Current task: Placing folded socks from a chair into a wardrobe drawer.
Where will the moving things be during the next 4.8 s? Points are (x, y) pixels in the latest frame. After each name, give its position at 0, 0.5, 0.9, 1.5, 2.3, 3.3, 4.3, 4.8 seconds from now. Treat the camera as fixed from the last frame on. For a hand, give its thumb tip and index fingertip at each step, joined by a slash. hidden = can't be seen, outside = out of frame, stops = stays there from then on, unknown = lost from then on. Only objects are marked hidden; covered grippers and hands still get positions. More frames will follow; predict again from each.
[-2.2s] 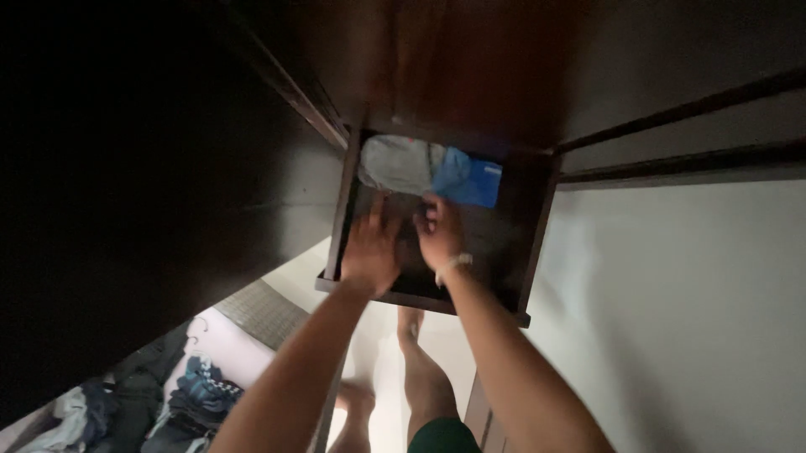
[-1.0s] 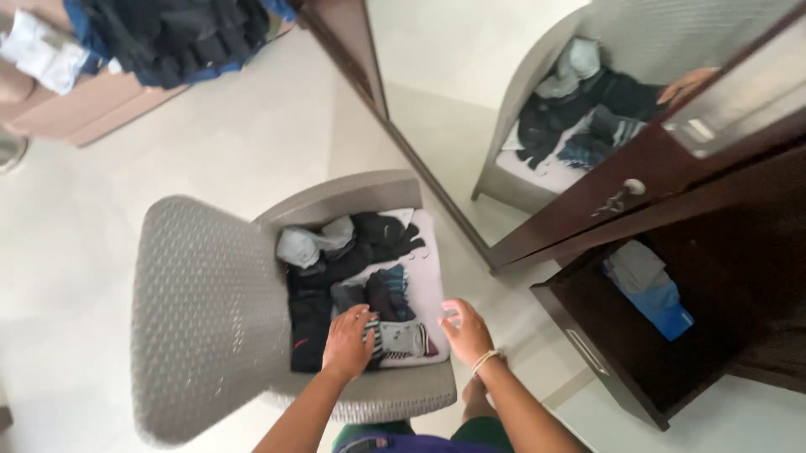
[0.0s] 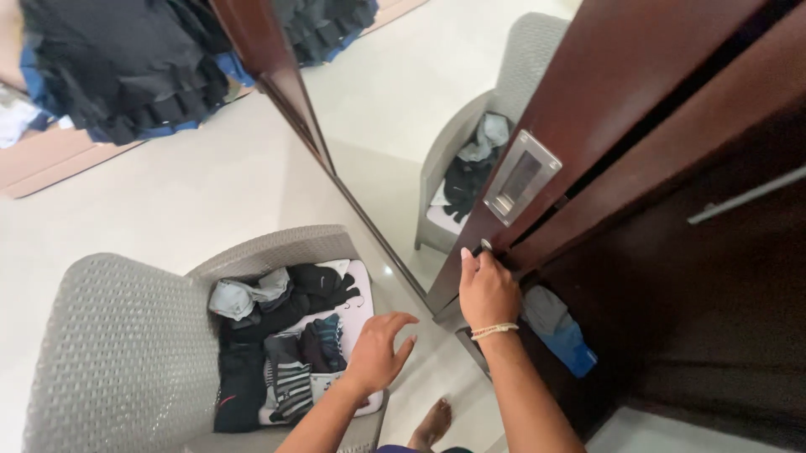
mirrored sliding wardrobe door: (441, 138) (423, 135) (386, 146) (372, 147) (337, 169) (335, 163) stops
light gray socks with red logo: (230, 298) (230, 298) (230, 298) (230, 298) (230, 298) (230, 298) (234, 326) (239, 327)
left hand: (412, 340)/(413, 321) (399, 338)/(399, 321) (384, 333)/(385, 314) (381, 322)/(378, 305) (373, 332)/(368, 314) (328, 406)/(320, 390) (250, 335)/(241, 325) (255, 337)/(247, 328)
right hand: (464, 251)/(475, 265) (458, 252)/(469, 265) (429, 223)/(441, 231) (411, 192)/(422, 200) (360, 219)/(370, 206) (377, 349)/(381, 336) (300, 376)/(309, 364) (301, 381)/(310, 371)

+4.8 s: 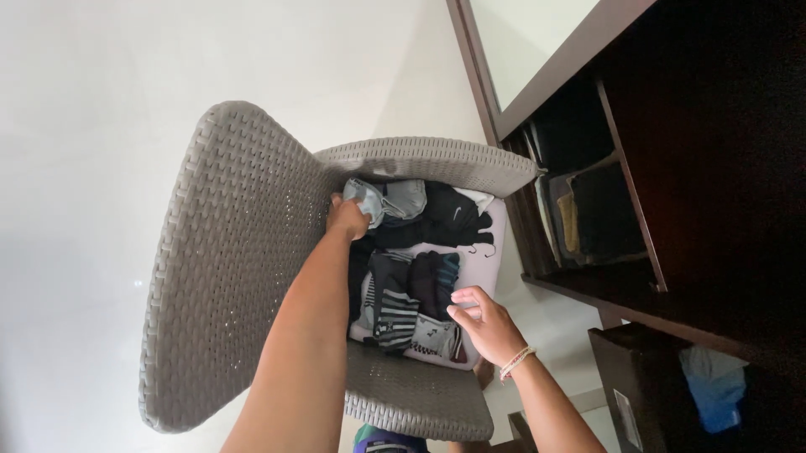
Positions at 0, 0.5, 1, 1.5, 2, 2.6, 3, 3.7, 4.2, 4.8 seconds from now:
light gray socks with red logo: (364, 201) (424, 270) (624, 395) outside outside (714, 452) outside (747, 417) (747, 405) (730, 403)
left hand: (369, 216)/(359, 200) (399, 266)/(403, 262) (574, 381)/(574, 367) outside/(697, 425) outside/(718, 442) (670, 402)/(673, 408) (678, 414)/(679, 416) (696, 374)/(691, 362) (678, 394)/(705, 386) (683, 395)/(720, 389)
right hand: (452, 308)/(457, 297) (470, 331)/(471, 319) (609, 394)/(593, 366) (680, 445)/(658, 417) outside/(679, 427) outside outside (751, 447)/(754, 449) (742, 420)/(747, 427) (698, 404)/(711, 412)

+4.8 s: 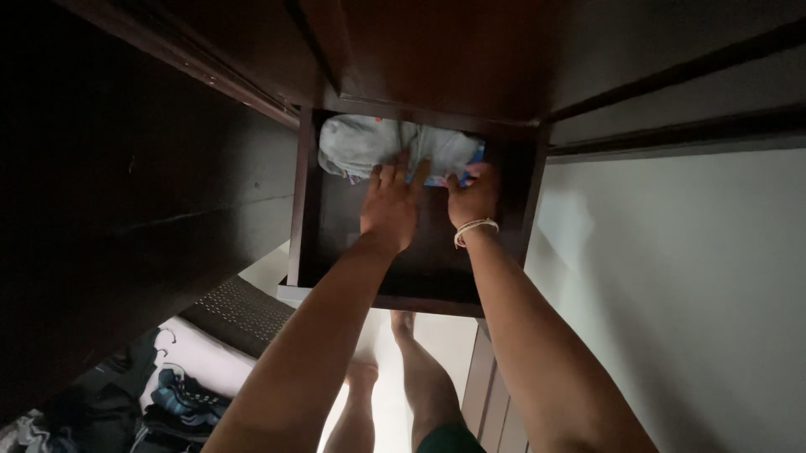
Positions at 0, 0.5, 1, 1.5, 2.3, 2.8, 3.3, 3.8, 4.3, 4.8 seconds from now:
light gray socks with red logo: (446, 154) (446, 143) (444, 137) (421, 176) stops
plain gray socks: outside outside outside outside outside outside outside outside outside (360, 348)
left hand: (408, 205)/(423, 155) (411, 198)/(421, 154) (405, 206)/(419, 152) (317, 341)/(315, 319) outside outside/(5, 439) (23, 448)/outside outside outside (301, 351)/(289, 320)
right hand: (450, 173)/(467, 164) (458, 155)/(470, 142) (430, 176)/(446, 129) (321, 310)/(338, 261) outside outside outside outside (238, 421)/(225, 391) (445, 298)/(447, 281)

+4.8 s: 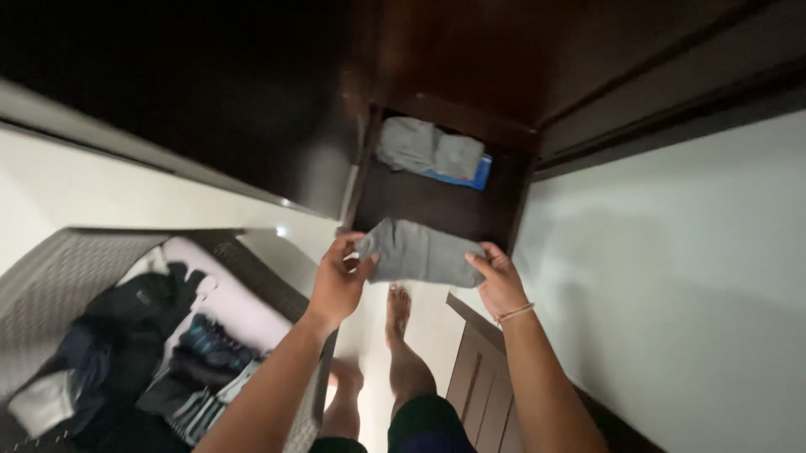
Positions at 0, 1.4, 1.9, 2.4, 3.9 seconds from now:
plain gray socks: (422, 253) (461, 178) (467, 173) (481, 185) (481, 185)
left hand: (375, 261)/(368, 240) (439, 182)/(442, 175) (441, 195)/(447, 166) (442, 217)/(442, 186) (83, 438)/(51, 431)
right hand: (470, 258)/(472, 249) (476, 184)/(475, 175) (459, 200)/(461, 160) (447, 211)/(462, 171) outside/(85, 431)

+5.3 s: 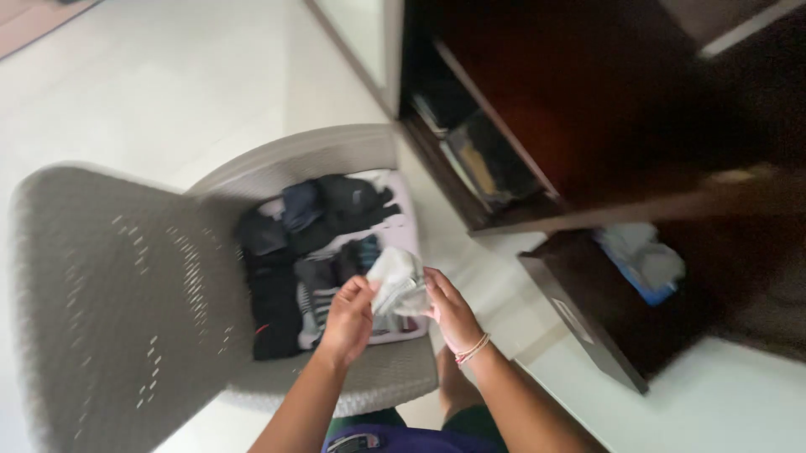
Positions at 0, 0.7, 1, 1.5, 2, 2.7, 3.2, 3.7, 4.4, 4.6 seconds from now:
white ankle socks: (398, 281) (580, 310) (628, 319) (696, 317) (645, 325) (641, 316) (637, 312) (666, 318) (696, 304) (716, 299)
left hand: (371, 284)/(363, 296) (561, 319)/(560, 313) (597, 314)/(600, 310) (625, 329)/(623, 307) (634, 346)/(631, 315) (632, 345)/(624, 318) (627, 330)/(640, 306) (634, 329)/(642, 296) (634, 324)/(631, 298) (632, 324)/(628, 300)
right hand: (428, 285)/(416, 271) (594, 337)/(616, 321) (647, 347)/(641, 332) (692, 327)/(697, 321) (645, 337)/(643, 340) (652, 336)/(662, 333) (636, 331)/(642, 328) (670, 325)/(674, 325) (689, 310)/(704, 320) (679, 287)/(722, 283)

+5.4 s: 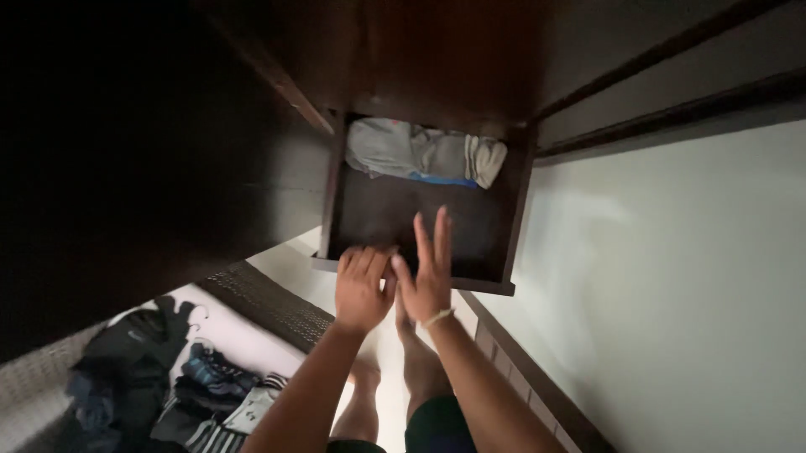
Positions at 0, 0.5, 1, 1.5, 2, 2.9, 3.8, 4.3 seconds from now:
navy blue socks: (92, 403) (92, 403) (92, 403) (92, 403) (92, 403) outside (183, 383) (345, 317)
left hand: (389, 270)/(392, 250) (237, 422)/(232, 402) outside/(136, 448) (114, 408)/(113, 391) (117, 392)/(91, 384) outside (165, 419)/(153, 416) (276, 361)/(257, 342)
right hand: (395, 255)/(421, 215) (247, 393)/(239, 345) outside/(149, 424) outside/(90, 445) outside/(109, 426) outside/(102, 432) (191, 420)/(194, 386) (417, 296)/(409, 285)

